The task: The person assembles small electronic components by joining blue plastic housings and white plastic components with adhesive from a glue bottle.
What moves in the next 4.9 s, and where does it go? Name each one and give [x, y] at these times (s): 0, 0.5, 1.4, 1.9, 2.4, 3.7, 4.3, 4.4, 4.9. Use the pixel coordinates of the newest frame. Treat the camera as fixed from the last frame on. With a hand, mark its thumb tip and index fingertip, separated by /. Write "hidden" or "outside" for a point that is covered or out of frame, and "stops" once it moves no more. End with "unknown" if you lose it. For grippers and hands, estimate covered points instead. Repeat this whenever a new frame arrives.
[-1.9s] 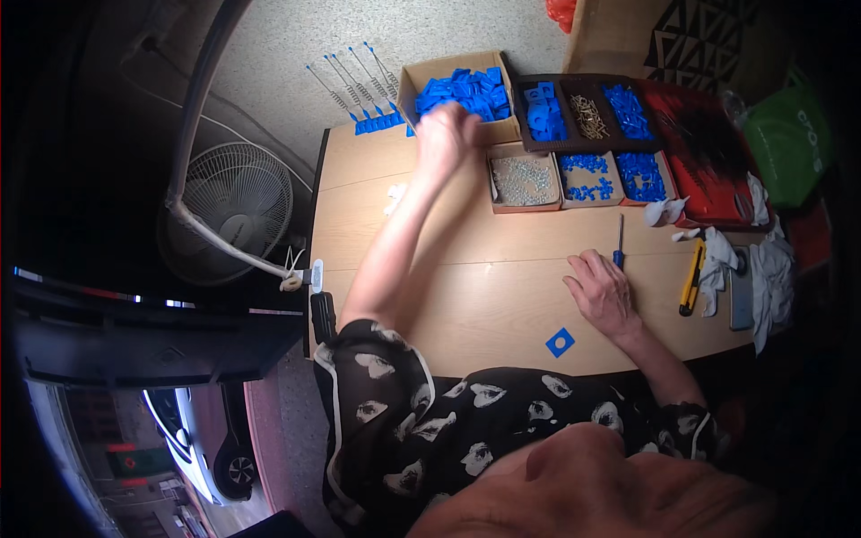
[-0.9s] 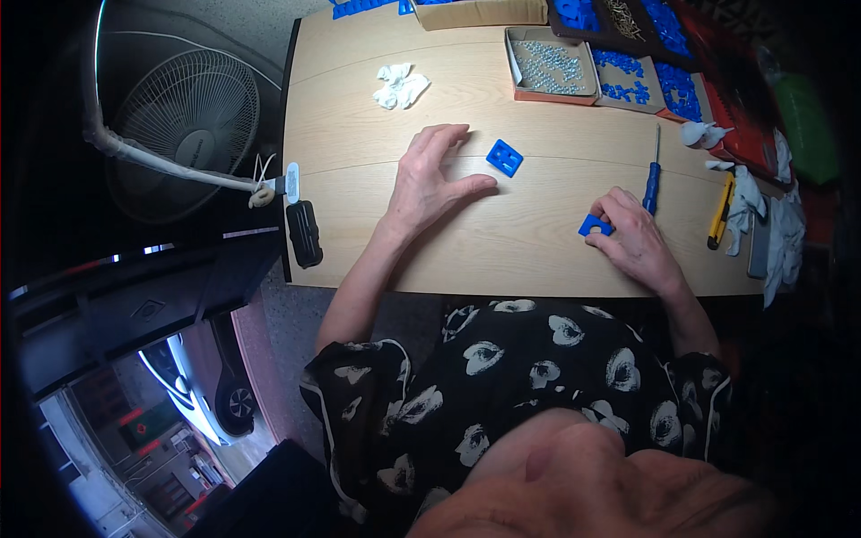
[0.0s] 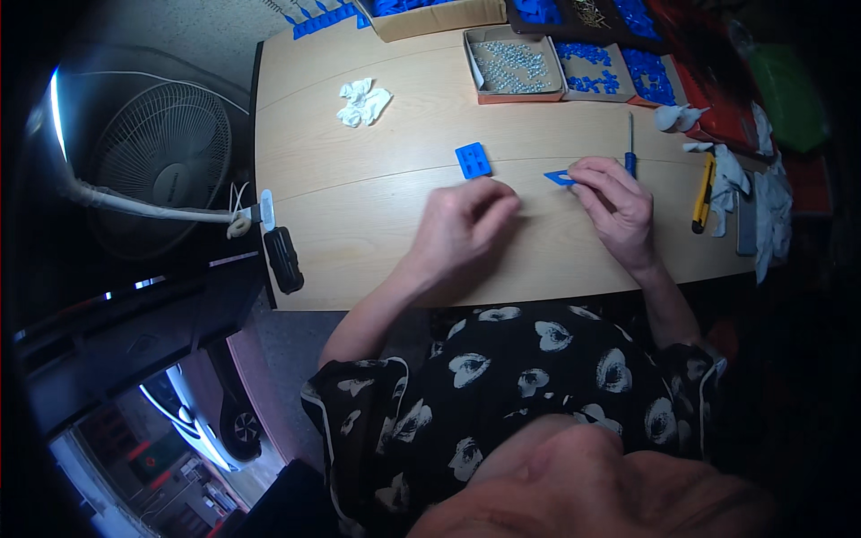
blue plastic plate with round hole: [561, 178] [569, 174] [569, 170] [572, 173] [530, 151] [477, 109] [478, 109] [480, 110] [485, 110]
blue slotted plastic housing: [472, 160] [473, 159] hidden hidden hidden [501, 184] stops
white glue bottle: [670, 118] [670, 118] [670, 118] [670, 118] [670, 118] [549, 90] [530, 74] stops
left hand: [506, 197]/[506, 184] [478, 180]/[484, 141] [530, 178]/[531, 166] [546, 163]/[565, 170] [502, 148]/[523, 137] [459, 116]/[490, 99] [462, 116]/[493, 100] stops
right hand: [581, 184]/[573, 171] [574, 179]/[571, 161] [581, 159]/[577, 157] [583, 154]/[572, 152] [658, 132]/[666, 130] [562, 79]/[546, 85] [528, 64]/[527, 79] [530, 62]/[530, 79] [530, 64]/[529, 72]

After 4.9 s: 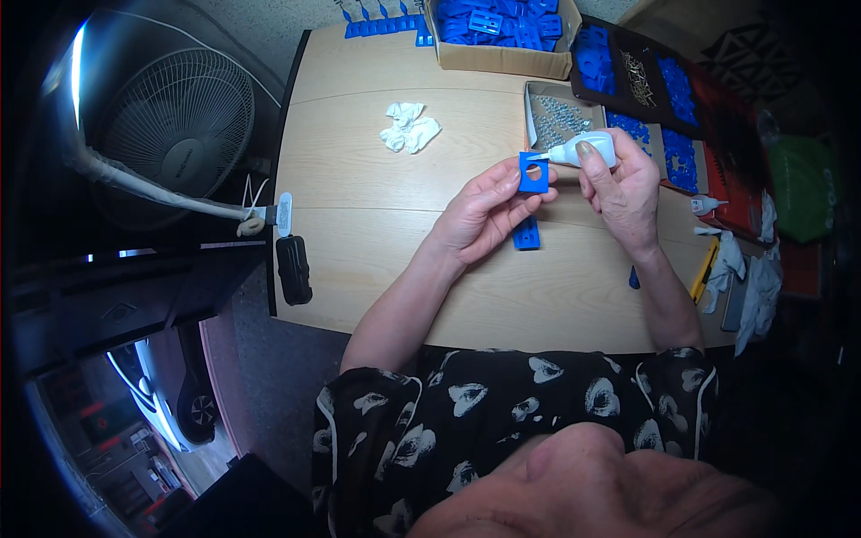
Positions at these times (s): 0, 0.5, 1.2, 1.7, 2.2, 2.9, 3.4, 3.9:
white glue bottle: [584, 149] [580, 149] [596, 154] [600, 157] [599, 155] [597, 175] stops
right hand: [585, 143]/[579, 145] [590, 141]/[577, 155] [599, 147]/[587, 158] [597, 155]/[591, 156] [607, 147]/[590, 158] [607, 166]/[590, 178] [602, 174]/[592, 177] [600, 174]/[594, 173]

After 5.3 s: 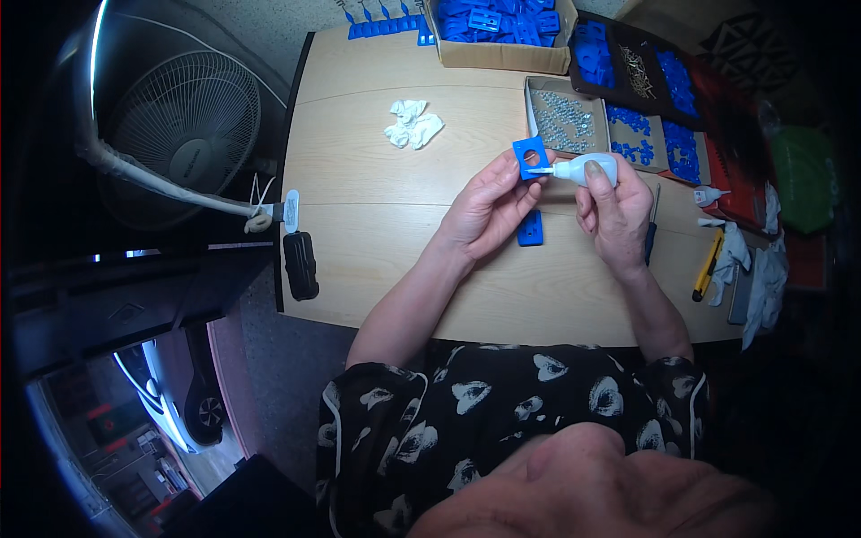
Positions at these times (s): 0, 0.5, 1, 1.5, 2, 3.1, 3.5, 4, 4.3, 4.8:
blue plastic plate with round hole: hidden [531, 160] [531, 168] [538, 171] [543, 174] [450, 187] [452, 168] [459, 167] stops
white glue bottle: [587, 169] [654, 194] [682, 206] stops
crumpled white tissue: [413, 125] [413, 125] [413, 125] [413, 125] [413, 125] [414, 127] [478, 109] [474, 125] [468, 128] [465, 128]
right hand: [593, 166]/[580, 168] [664, 202]/[646, 175] [678, 215]/[687, 193] [675, 210]/[686, 192] [673, 211]/[686, 192] [428, 136]/[407, 123] [494, 96]/[482, 74] [500, 120]/[490, 94] [493, 121]/[484, 96] [491, 120]/[484, 96]

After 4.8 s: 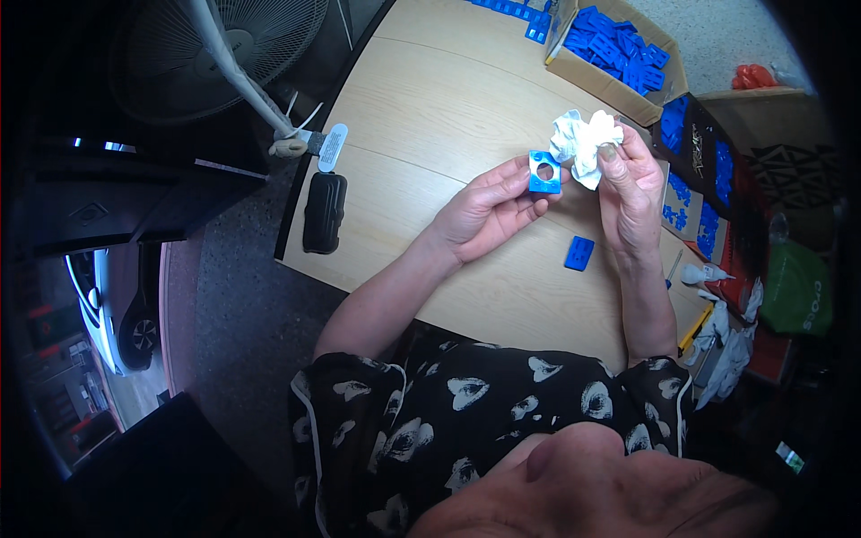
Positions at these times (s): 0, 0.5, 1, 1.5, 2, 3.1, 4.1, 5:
blue plastic plate with round hole: [545, 172] [544, 172] [547, 178] [549, 179] [541, 173] [531, 168] [578, 215] [626, 243]
crumpled white tissue: [585, 145] [596, 141] [579, 146] [573, 147] [601, 122] [544, 108] stops
left hand: [524, 170]/[548, 158] [522, 170]/[546, 157] [527, 175]/[550, 162] [529, 174]/[552, 163] [521, 170]/[546, 159] [510, 166]/[535, 160] [562, 205]/[569, 213] [618, 233]/[612, 243]
right hand: [606, 149]/[602, 122] [617, 148]/[611, 121] [598, 151]/[593, 123] [592, 151]/[586, 123] [628, 125]/[606, 100] [578, 158]/[567, 157] [596, 220]/[586, 209] [643, 259]/[617, 222]

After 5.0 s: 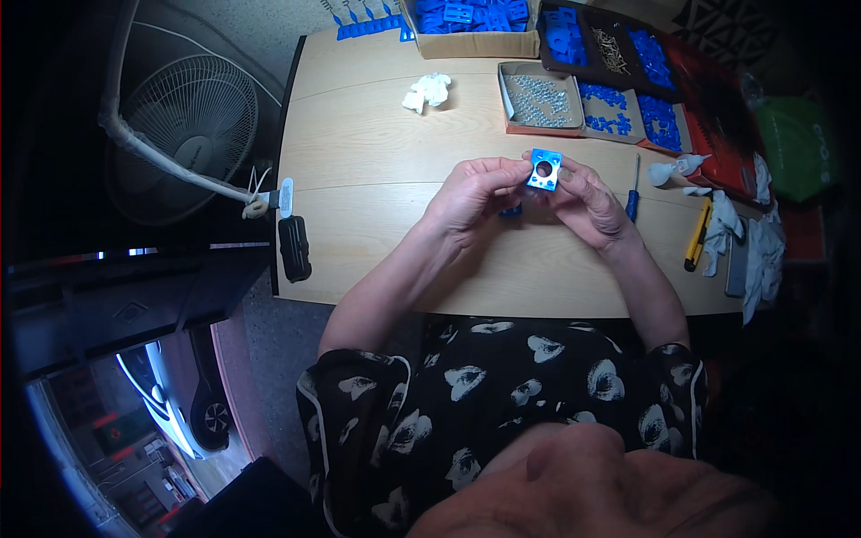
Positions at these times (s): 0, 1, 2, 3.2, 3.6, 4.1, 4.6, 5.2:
blue plastic plate with round hole: [543, 169] [585, 173] [586, 172] [593, 167] [589, 167] [572, 150] [506, 120] [444, 103]
blue slotted plastic housing: [511, 210] [511, 210] [511, 210] [511, 210] [511, 210] [511, 162] [453, 128] [417, 117]
left hand: [526, 164]/[528, 176] [566, 163]/[567, 178] [563, 179]/[568, 189] [518, 197]/[523, 194] [500, 219]/[491, 179] [507, 171]/[509, 149] [435, 129]/[456, 119] [401, 126]/[418, 105]
right hand: [567, 176]/[533, 155] [604, 182]/[565, 160] [607, 180]/[563, 159] [617, 183]/[575, 158] [612, 180]/[572, 156] [594, 160]/[552, 140] [526, 124]/[491, 119] [456, 98]/[436, 99]

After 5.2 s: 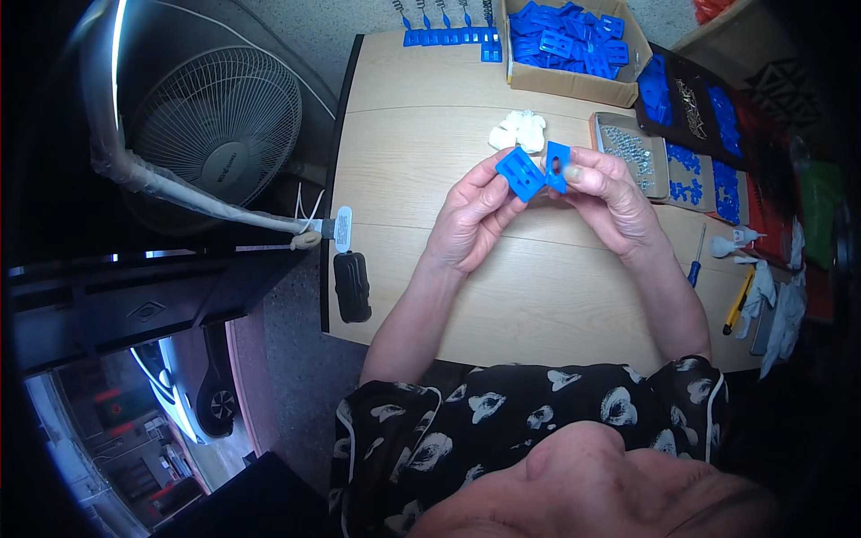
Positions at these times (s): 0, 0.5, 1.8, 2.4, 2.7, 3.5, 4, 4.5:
blue plastic plate with round hole: [557, 167] [535, 134] [538, 130] [538, 133] [540, 134] [537, 134] [504, 112] [493, 112]
blue slotted plastic housing: [521, 174] [519, 140] [531, 135] [534, 138] [537, 137] [534, 137] [504, 115] [492, 115]
left hand: [498, 178]/[512, 151] [508, 149]/[512, 121] [527, 147]/[526, 114] unknown
right hand: [578, 170]/[543, 154] [544, 147]/[541, 133] [549, 148]/[555, 124] [549, 152]/[553, 126] [550, 153]/[555, 128] [543, 151]/[550, 126] [521, 124]/[540, 116] [509, 130]/[529, 108]

